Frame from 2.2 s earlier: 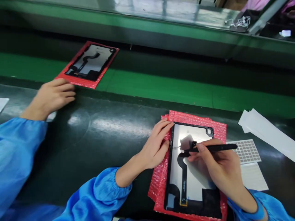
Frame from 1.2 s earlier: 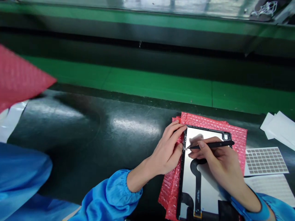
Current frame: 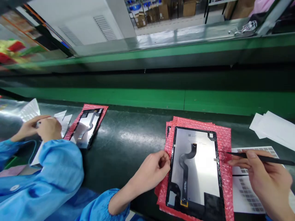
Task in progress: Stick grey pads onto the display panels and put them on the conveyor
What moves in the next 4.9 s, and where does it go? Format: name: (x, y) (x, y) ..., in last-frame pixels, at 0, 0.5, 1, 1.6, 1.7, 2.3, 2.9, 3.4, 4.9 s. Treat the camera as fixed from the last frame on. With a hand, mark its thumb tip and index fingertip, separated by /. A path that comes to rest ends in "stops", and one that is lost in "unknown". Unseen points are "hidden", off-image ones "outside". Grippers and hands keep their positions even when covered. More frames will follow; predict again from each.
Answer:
black tweezers: (260, 158) (275, 153) (265, 147) (273, 150) (267, 155) (251, 157) (252, 157) (254, 158) (273, 186)
display panel with flex cable: (195, 173) (192, 134) (197, 89) (193, 90) stops
red bubble wrap sleeve: (197, 171) (194, 137) (199, 89) (194, 90) stops
small grey pad: hidden hidden hidden hidden (235, 157) (218, 158) (219, 158) stops
left hand: (169, 163)/(166, 168) (184, 120)/(176, 106) (205, 87)/(197, 81) (216, 178)/(217, 168) (216, 177)/(217, 166) (216, 176)/(223, 162) (216, 176)/(222, 159) (217, 175)/(223, 158) (186, 133)/(187, 121)
right hand: (245, 149)/(243, 154) (264, 146)/(255, 148) (253, 146)/(248, 148) (260, 145)/(254, 150) (257, 150)/(251, 154) (242, 152)/(237, 156) (241, 152)/(238, 155) (243, 154)/(238, 156) (258, 183)/(256, 186)

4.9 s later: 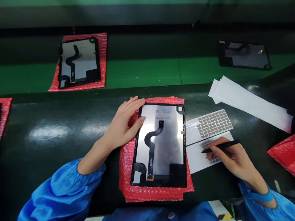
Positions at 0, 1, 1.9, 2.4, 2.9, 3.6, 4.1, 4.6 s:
black tweezers: (221, 146) (153, 126) (153, 127) (154, 127) (170, 126) (243, 128) outside outside
display panel with flex cable: (160, 145) (160, 145) (160, 145) (160, 145) (160, 145) (136, 113) (77, 24) outside
red bubble wrap sleeve: (158, 147) (158, 147) (158, 147) (158, 147) (158, 147) (131, 114) (73, 32) outside
left hand: (144, 118)/(146, 102) (136, 149)/(128, 125) (134, 150)/(129, 137) (134, 152)/(132, 140) (126, 144)/(119, 142) (121, 88)/(119, 80) (93, 44)/(84, 30) (129, 128)/(126, 113)
right hand: (211, 148)/(209, 150) (140, 127)/(146, 131) (142, 128)/(146, 132) (141, 129)/(146, 133) (156, 124)/(161, 130) (246, 122)/(224, 126) outside outside

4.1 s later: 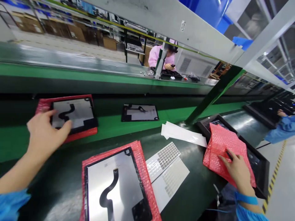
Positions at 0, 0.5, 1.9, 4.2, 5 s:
black tweezers: (230, 155) (229, 150) (173, 156) (170, 151) (168, 150)
display panel with flex cable: (74, 114) outside stops
red bubble wrap sleeve: (68, 118) outside stops
display panel with flex cable: (140, 113) (140, 113) (119, 121) (123, 196) (123, 200)
red bubble wrap sleeve: (228, 150) (224, 152) (123, 203) stops
left hand: (77, 120)/(70, 111) (95, 188)/(93, 172) (100, 124)/(92, 125) outside (147, 210)/(141, 185)
right hand: (224, 153)/(226, 152) (224, 149)/(224, 152) (169, 151)/(164, 155) (165, 153)/(166, 156) (164, 151)/(164, 156)

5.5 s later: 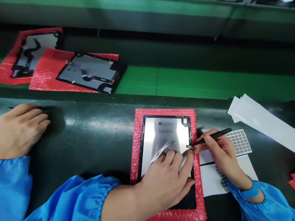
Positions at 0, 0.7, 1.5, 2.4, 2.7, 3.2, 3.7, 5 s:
black tweezers: (212, 136) (212, 137) (213, 137) (243, 176) (242, 174) (247, 173) (174, 147) (181, 142)
small grey pad: hidden hidden hidden hidden hidden (224, 184) (145, 157) (143, 146)
left hand: (192, 179)/(190, 153) (191, 179)/(191, 150) (190, 178)/(190, 149) (157, 160)/(170, 156) (144, 136)/(149, 120) (145, 138)/(147, 121) (139, 145)/(149, 132) (136, 142)/(137, 131)
right hand: (205, 136)/(202, 139) (204, 137)/(201, 139) (206, 136)/(204, 139) (232, 175)/(226, 175) (230, 175)/(226, 175) (239, 169)/(235, 175) (162, 148)/(162, 151) (173, 139)/(174, 139)

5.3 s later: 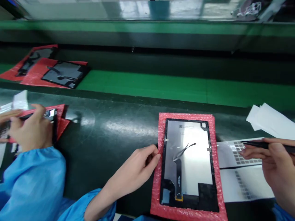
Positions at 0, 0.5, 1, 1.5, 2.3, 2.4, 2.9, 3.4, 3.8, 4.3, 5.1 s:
black tweezers: (268, 146) (265, 145) (261, 144) (267, 146) (234, 140) (233, 140) (234, 139) (235, 139) (277, 163) (270, 188) (276, 181)
display panel with flex cable: (189, 163) (192, 111) (197, 73) (169, 75) stops
red bubble wrap sleeve: (189, 165) (188, 112) (195, 74) (167, 77) stops
small grey pad: hidden hidden hidden (238, 155) (207, 149) (206, 148) (205, 149) (206, 148) hidden hidden (210, 145)
left hand: (162, 153)/(154, 165) (183, 100)/(175, 93) (189, 78)/(182, 69) (167, 134)/(162, 130) (215, 179)/(213, 158) (215, 180)/(212, 156) (214, 179)/(209, 151) (212, 177)/(209, 149) (215, 175)/(209, 145) (217, 173)/(209, 144) (171, 126)/(175, 114)
right hand: (267, 143)/(263, 143) (255, 144)/(247, 145) (251, 144)/(243, 146) (258, 143)/(251, 146) (224, 138)/(221, 141) (224, 138)/(221, 141) (225, 137)/(221, 140) (228, 137)/(223, 140) (262, 162)/(256, 162) (255, 184)/(251, 185) (267, 176)/(262, 182)

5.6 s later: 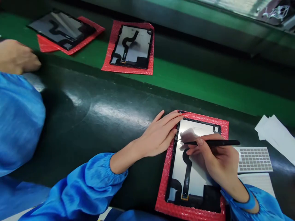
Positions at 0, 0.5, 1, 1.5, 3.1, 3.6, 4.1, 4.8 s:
black tweezers: (212, 143) (202, 137) (202, 137) (227, 139) (264, 155) (252, 156) (245, 155) (246, 154)
small grey pad: (180, 143) (177, 139) (178, 139) (176, 137) hidden hidden hidden hidden
small grey pad: hidden hidden hidden hidden hidden (223, 158) (219, 156) (219, 154)
left hand: (174, 129)/(183, 118) (173, 131)/(184, 118) (175, 136)/(184, 118) (176, 128)/(176, 116) unknown
right hand: (198, 140)/(197, 143) (189, 134)/(189, 138) (188, 135)/(188, 137) (216, 134)/(212, 138) (255, 153)/(247, 155) (247, 152)/(238, 156) (236, 150)/(231, 154) (235, 151)/(231, 153)

